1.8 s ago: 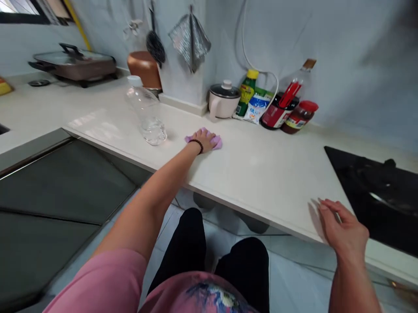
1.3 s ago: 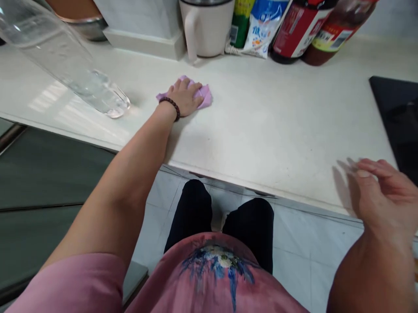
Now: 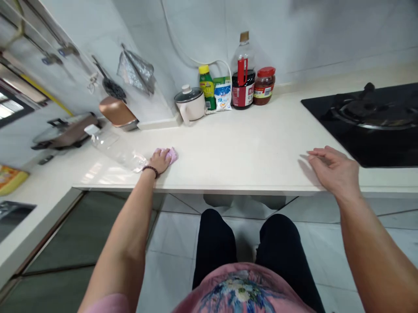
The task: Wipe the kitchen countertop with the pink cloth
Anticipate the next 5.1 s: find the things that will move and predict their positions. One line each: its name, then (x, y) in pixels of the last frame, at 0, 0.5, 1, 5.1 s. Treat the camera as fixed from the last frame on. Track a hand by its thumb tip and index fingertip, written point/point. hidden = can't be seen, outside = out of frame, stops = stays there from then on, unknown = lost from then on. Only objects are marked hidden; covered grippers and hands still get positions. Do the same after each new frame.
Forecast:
pink cloth: (168, 156) (249, 154) (213, 159) (126, 170)
clear plastic water bottle: (119, 150) (119, 150) (119, 150) (171, 131)
left hand: (169, 157)/(167, 150) (255, 159)/(252, 147) (220, 165)/(219, 153) (129, 168)/(126, 163)
right hand: (310, 156)/(310, 154) (308, 157)/(305, 156) (310, 158)/(307, 156) (197, 127)/(208, 104)

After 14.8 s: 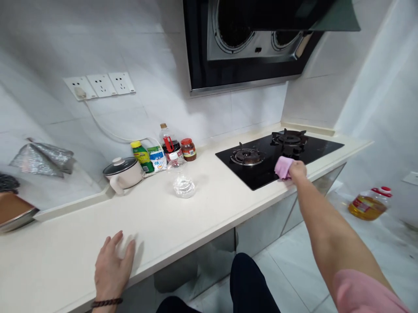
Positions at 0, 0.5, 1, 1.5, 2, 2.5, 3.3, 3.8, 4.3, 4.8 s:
pink cloth: hidden (229, 183) (222, 178) (223, 187) (221, 185) (211, 170) (216, 193) (217, 192) (212, 174) (214, 181)

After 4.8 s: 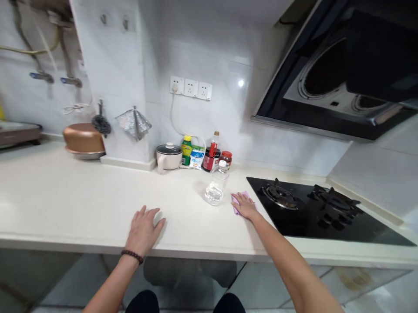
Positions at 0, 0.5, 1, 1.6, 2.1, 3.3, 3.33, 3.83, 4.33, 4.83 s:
pink cloth: (240, 203) (207, 226) (180, 228) (256, 222) hidden (258, 220) stops
clear plastic water bottle: (217, 184) (217, 184) (217, 184) (217, 184) (217, 183) (164, 186) (161, 187) (192, 196) (181, 186) (187, 182)
left hand: (161, 219)/(159, 211) (163, 216)/(160, 209) (162, 217)/(159, 210) (170, 216)/(161, 203) (217, 193)/(200, 178) (169, 181)/(158, 178) (168, 183)/(157, 178) (186, 204)/(186, 188) (179, 196)/(179, 182) (185, 192)/(181, 177)
right hand: (232, 202)/(233, 195) (194, 230)/(194, 216) (165, 239)/(164, 222) (244, 220)/(244, 210) unknown

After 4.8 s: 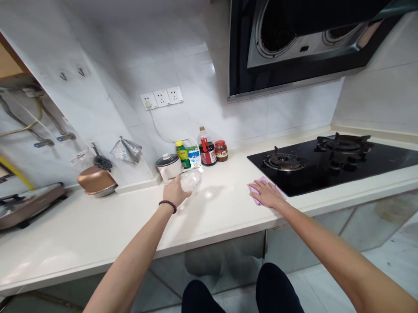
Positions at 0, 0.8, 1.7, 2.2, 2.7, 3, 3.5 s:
pink cloth: (264, 191) (259, 186) (227, 179) (193, 184) (178, 205) (221, 183) (204, 187)
clear plastic water bottle: (188, 183) hidden (127, 203) stops
right hand: (251, 193)/(249, 185) (248, 186)/(250, 180) (219, 182)/(220, 175) (185, 188)/(187, 182) (172, 212)/(170, 206) (217, 188)/(215, 181) (201, 186)/(203, 185)

